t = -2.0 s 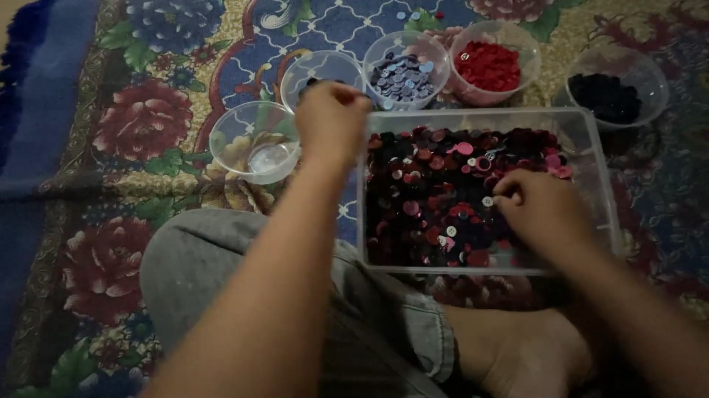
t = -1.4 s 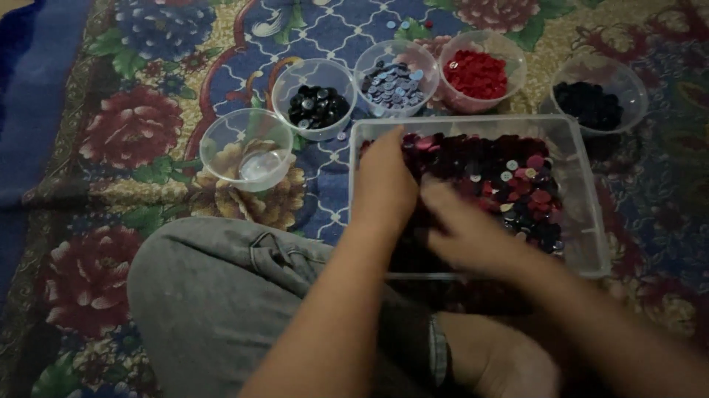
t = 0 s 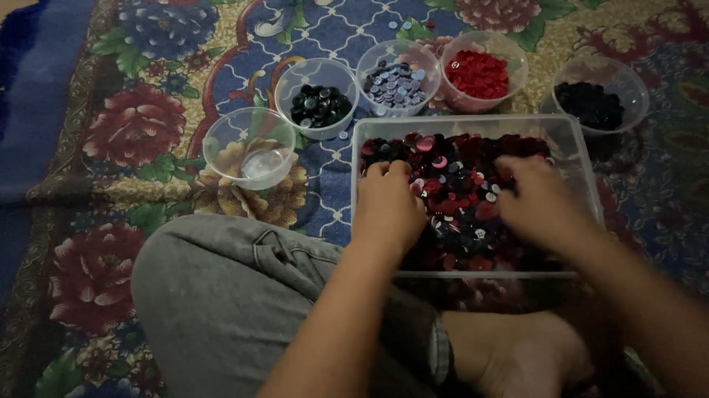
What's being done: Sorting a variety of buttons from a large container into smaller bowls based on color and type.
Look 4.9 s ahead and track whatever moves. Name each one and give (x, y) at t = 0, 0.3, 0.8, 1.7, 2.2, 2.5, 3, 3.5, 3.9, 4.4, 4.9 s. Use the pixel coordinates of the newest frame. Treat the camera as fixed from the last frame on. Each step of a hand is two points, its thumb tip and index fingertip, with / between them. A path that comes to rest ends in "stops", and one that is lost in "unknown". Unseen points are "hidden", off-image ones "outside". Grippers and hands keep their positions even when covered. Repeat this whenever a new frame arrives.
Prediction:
left hand: (410, 194)/(405, 176) (411, 203)/(406, 181) (409, 202)/(405, 180) (440, 172)/(441, 165) (416, 163)/(412, 150) (410, 154)/(406, 145) (456, 177)/(451, 167) (342, 94)/(305, 86) (414, 160)/(419, 134) (421, 189)/(408, 171) (429, 188)/(422, 191)
right hand: (501, 196)/(498, 166) (460, 206)/(453, 167) (544, 169)/(546, 169) (491, 185)/(503, 156) (475, 215)/(471, 196) (462, 212)/(461, 198) (502, 181)/(494, 167) (459, 237)/(466, 215) (502, 173)/(514, 144) (462, 226)/(429, 214) (495, 191)/(496, 156)

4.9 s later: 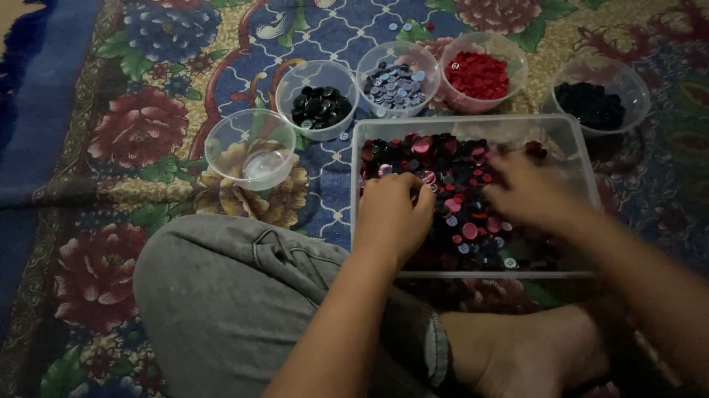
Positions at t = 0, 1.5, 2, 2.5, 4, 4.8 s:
left hand: (426, 191)/(420, 194) (419, 170)/(397, 139) (423, 182)/(422, 166) (420, 177)/(417, 163) (412, 173)/(400, 140) (427, 197)/(409, 171)
right hand: (492, 194)/(493, 159) (566, 201)/(531, 161) (484, 192)/(488, 170) (507, 175)/(501, 164) (479, 231)/(483, 220) (604, 102)/(593, 117)

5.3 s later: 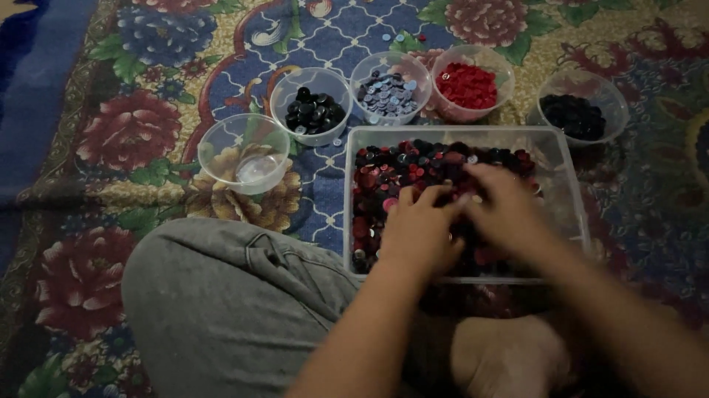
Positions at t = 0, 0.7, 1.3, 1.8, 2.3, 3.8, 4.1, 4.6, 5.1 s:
clear round plastic bowl: (244, 154) (244, 154) (244, 154) (244, 154) (244, 154) (244, 154) (244, 154) (294, 169) (288, 170)
shiny pink button: hidden hidden hidden hidden hidden hidden hidden (488, 170) (404, 172)
left hand: (455, 240)/(464, 210) (410, 217)/(414, 195) (414, 238)/(416, 218) (415, 214)/(417, 203) (440, 208)/(437, 198) (400, 178)/(401, 172) (314, 153)/(293, 137) (268, 160)/(245, 153) (372, 165)/(373, 163)
right hand: (466, 201)/(469, 169) (470, 223)/(471, 184) (484, 238)/(473, 224) (456, 168)/(456, 150) (450, 219)/(445, 203) (412, 179)/(405, 171) (489, 180)/(497, 166) (490, 184)/(501, 179) (449, 185)/(454, 172)

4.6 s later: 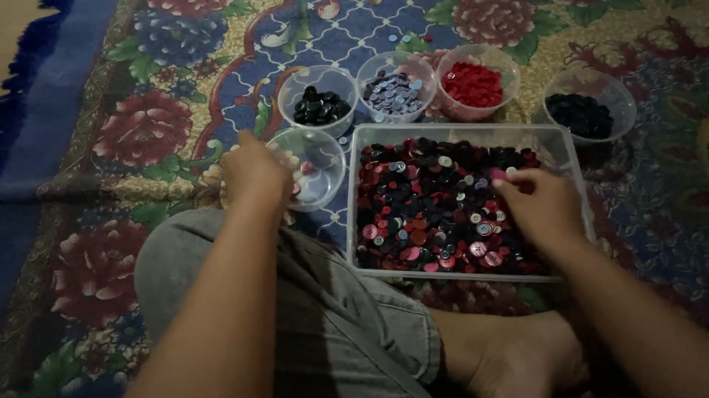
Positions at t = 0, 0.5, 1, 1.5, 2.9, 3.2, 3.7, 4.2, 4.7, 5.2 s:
shiny pink button: (497, 175) (413, 175) (321, 175) stops
left hand: (279, 160)/(258, 152) (382, 167)/(382, 165) (387, 167)/(373, 147) (471, 229)/(471, 222) (426, 196)/(428, 188) (415, 192)/(412, 185) (340, 156)/(334, 151) (337, 165)/(332, 146) (404, 229)/(409, 221) (406, 201)/(402, 199)
right hand: (499, 188)/(511, 184) (458, 188)/(464, 176) (495, 228)/(491, 224) (529, 217)/(529, 198) (501, 218)/(506, 209) (507, 221)/(516, 218) (399, 173)/(401, 163) (437, 181)/(434, 166) (496, 223)/(486, 219) (470, 214)/(473, 208)

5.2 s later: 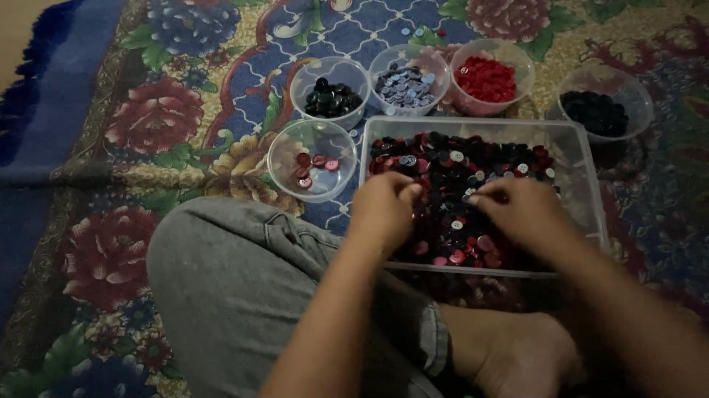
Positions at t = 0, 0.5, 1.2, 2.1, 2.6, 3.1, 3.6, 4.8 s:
left hand: (416, 190)/(411, 188) (298, 131)/(286, 138) (381, 168)/(381, 165) (321, 135)/(319, 140) (280, 144)/(287, 141) (327, 153)/(331, 151) (318, 154)/(321, 153) (383, 171)/(388, 173)
right hand: (479, 205)/(482, 199) (358, 145)/(353, 127) (501, 263)/(492, 242) (449, 152)/(447, 154) (392, 145)/(396, 147) (411, 163)/(417, 164) (417, 177)/(424, 178) (446, 179)/(443, 170)

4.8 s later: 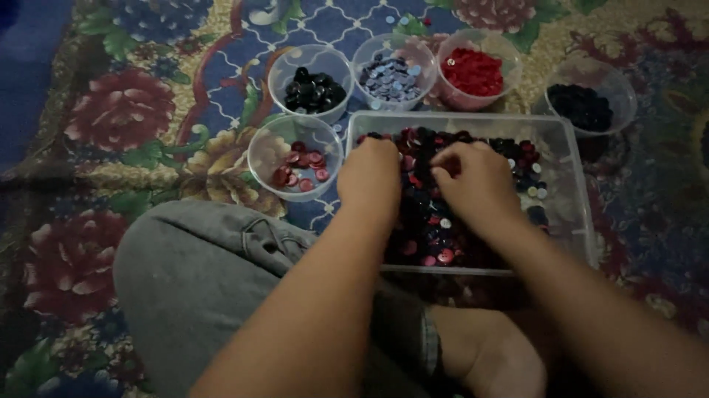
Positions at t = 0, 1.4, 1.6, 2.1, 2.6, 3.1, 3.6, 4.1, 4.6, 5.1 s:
pearly pink button: hidden hidden hidden (433, 181) (407, 161) hidden hidden hidden hidden hidden
left hand: (378, 165)/(383, 167) (419, 189)/(419, 172) (396, 167)/(395, 158) (440, 184)/(439, 178) (400, 165)/(406, 165) (316, 135)/(317, 125) (421, 177)/(420, 162) (460, 175)/(458, 167) (463, 186)/(464, 175) (464, 179)/(461, 167)
right hand: (442, 174)/(438, 164) (428, 177)/(422, 189) (440, 173)/(434, 175) (424, 195)/(434, 194) (432, 168)/(433, 163) (397, 159)/(391, 140) (503, 196)/(500, 180) (489, 176)/(475, 155) (489, 167)/(476, 160) (482, 172)/(476, 168)

